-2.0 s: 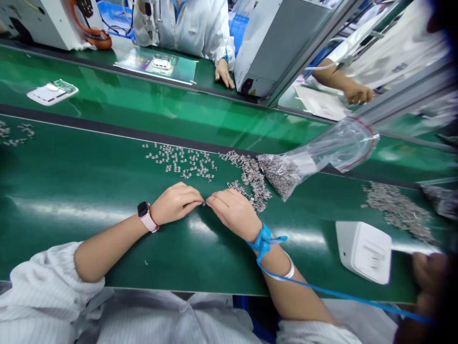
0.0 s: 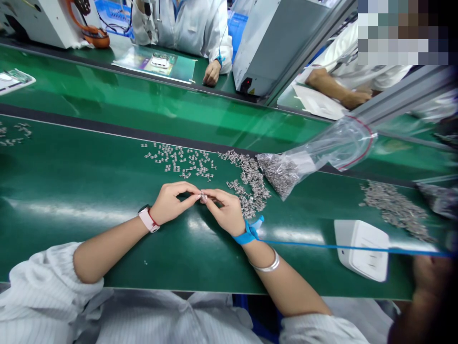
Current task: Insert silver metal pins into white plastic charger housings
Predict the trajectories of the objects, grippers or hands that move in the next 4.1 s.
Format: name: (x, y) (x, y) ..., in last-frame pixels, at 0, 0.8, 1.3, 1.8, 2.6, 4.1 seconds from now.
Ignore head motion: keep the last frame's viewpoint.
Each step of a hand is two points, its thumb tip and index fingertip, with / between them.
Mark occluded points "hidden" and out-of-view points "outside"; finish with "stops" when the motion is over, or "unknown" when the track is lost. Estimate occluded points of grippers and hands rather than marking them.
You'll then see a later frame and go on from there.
white plastic charger housing: (362, 249) (362, 249) (365, 254) (237, 257) (193, 226) (192, 225)
left hand: (200, 195)/(201, 197) (199, 181)/(198, 181) (204, 196)/(205, 195) (228, 295)/(232, 283) (212, 255)/(208, 245) (213, 252)/(208, 243)
right hand: (203, 199)/(199, 194) (232, 174)/(232, 167) (340, 243)/(348, 243) (261, 274)/(251, 265) (222, 168)/(220, 171) (202, 213)/(199, 215)

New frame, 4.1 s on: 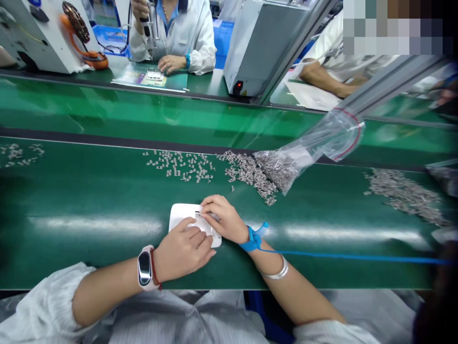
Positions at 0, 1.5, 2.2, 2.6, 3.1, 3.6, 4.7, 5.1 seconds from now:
white plastic charger housing: (195, 225) (191, 223) (112, 208) (56, 197) stops
white plastic charger housing: outside outside outside outside outside outside outside (335, 213)
right hand: (203, 213)/(201, 216) (203, 214)/(199, 203) (235, 186)/(235, 183) (222, 190)/(218, 189) (224, 183)/(219, 180) (235, 183)/(232, 180) (251, 177)/(249, 178) (320, 220)/(328, 216)

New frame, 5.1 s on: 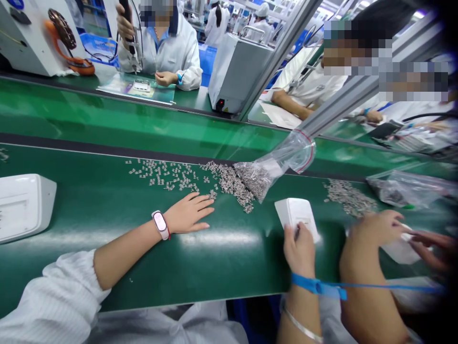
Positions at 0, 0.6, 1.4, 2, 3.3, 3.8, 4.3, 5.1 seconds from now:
white plastic charger housing: (298, 219) (193, 243) (174, 229) (172, 227) (175, 223) (167, 229) outside outside
white plastic charger housing: (401, 247) (401, 247) (401, 247) (401, 247) (401, 247) (401, 247) (310, 229) (177, 240)
left hand: (210, 227)/(215, 210) (209, 279)/(210, 256) (187, 231)/(190, 223) (183, 221)/(186, 219) (190, 242)/(187, 225) (170, 244)/(173, 236) (91, 222)/(94, 203) (194, 257)/(195, 247)
right hand: (289, 225)/(296, 221) (224, 211)/(221, 208) (200, 205)/(199, 205) (191, 219)/(188, 222) (189, 219)/(184, 219) (217, 205)/(214, 197) (288, 228)/(304, 224) (219, 180)/(218, 179)

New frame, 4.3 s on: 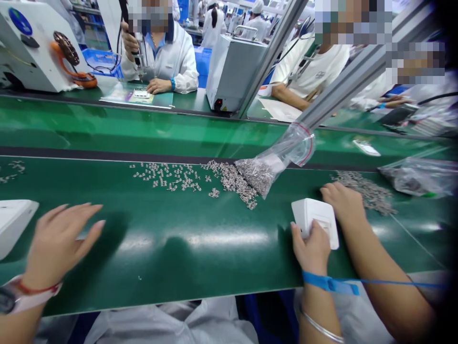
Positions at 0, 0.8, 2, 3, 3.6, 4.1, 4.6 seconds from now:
white plastic charger housing: (316, 222) (179, 235) (170, 222) (175, 222) (176, 221) (175, 223) (32, 213)
left hand: (99, 224)/(101, 206) (198, 254)/(199, 245) (182, 220)/(187, 219) (195, 251)/(192, 241) (194, 247)/(185, 229) (188, 246)/(188, 238) (91, 220)/(94, 211)
right hand: (293, 223)/(310, 218) (220, 178)/(219, 178) (191, 216)/(191, 219) (189, 218)/(186, 221) (189, 219)/(186, 219) (192, 214)/(188, 202) (216, 196)/(215, 198)

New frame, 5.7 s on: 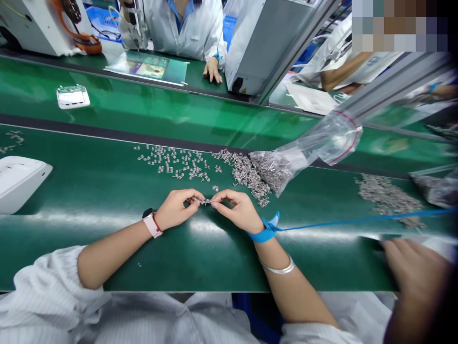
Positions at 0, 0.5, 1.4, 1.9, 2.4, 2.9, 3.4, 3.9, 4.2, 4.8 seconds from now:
left hand: (198, 202)/(205, 201) (204, 206)/(205, 207) (204, 208)/(207, 205) (204, 203)/(206, 204) (200, 200)/(204, 200) (207, 207)/(207, 205) (201, 200)/(203, 199) (200, 198)/(201, 199) (200, 198)/(202, 200) (197, 203)/(197, 208)
right hand: (212, 203)/(212, 204) (210, 203)/(211, 204) (213, 202)/(214, 196) (213, 204)/(212, 203) (218, 190)/(216, 183) (206, 197)/(206, 199) (203, 200)/(201, 194) (202, 201)/(202, 201) (203, 200)/(203, 197) (203, 202)/(201, 202)

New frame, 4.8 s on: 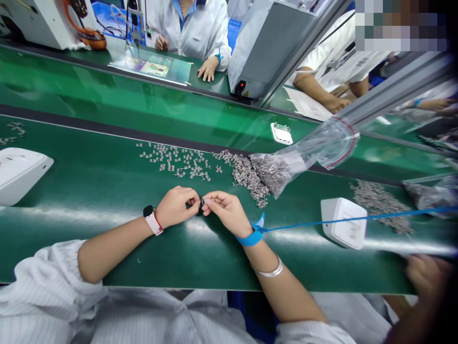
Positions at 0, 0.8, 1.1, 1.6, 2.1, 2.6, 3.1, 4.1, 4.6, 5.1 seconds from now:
left hand: (198, 202)/(197, 207) (197, 200)/(198, 205) (199, 204)/(197, 209) (197, 200)/(194, 206) (196, 201)/(193, 207) (194, 201)/(192, 207) (195, 207)/(194, 211) (193, 202)/(190, 208) stops
right hand: (204, 200)/(202, 201) (208, 203)/(197, 204) (210, 206)/(204, 214) (201, 205)/(202, 198) (207, 202)/(204, 200) (203, 204)/(200, 206) (210, 207)/(199, 209) (205, 200)/(201, 200) (204, 205)/(199, 207) (203, 216)/(192, 214)

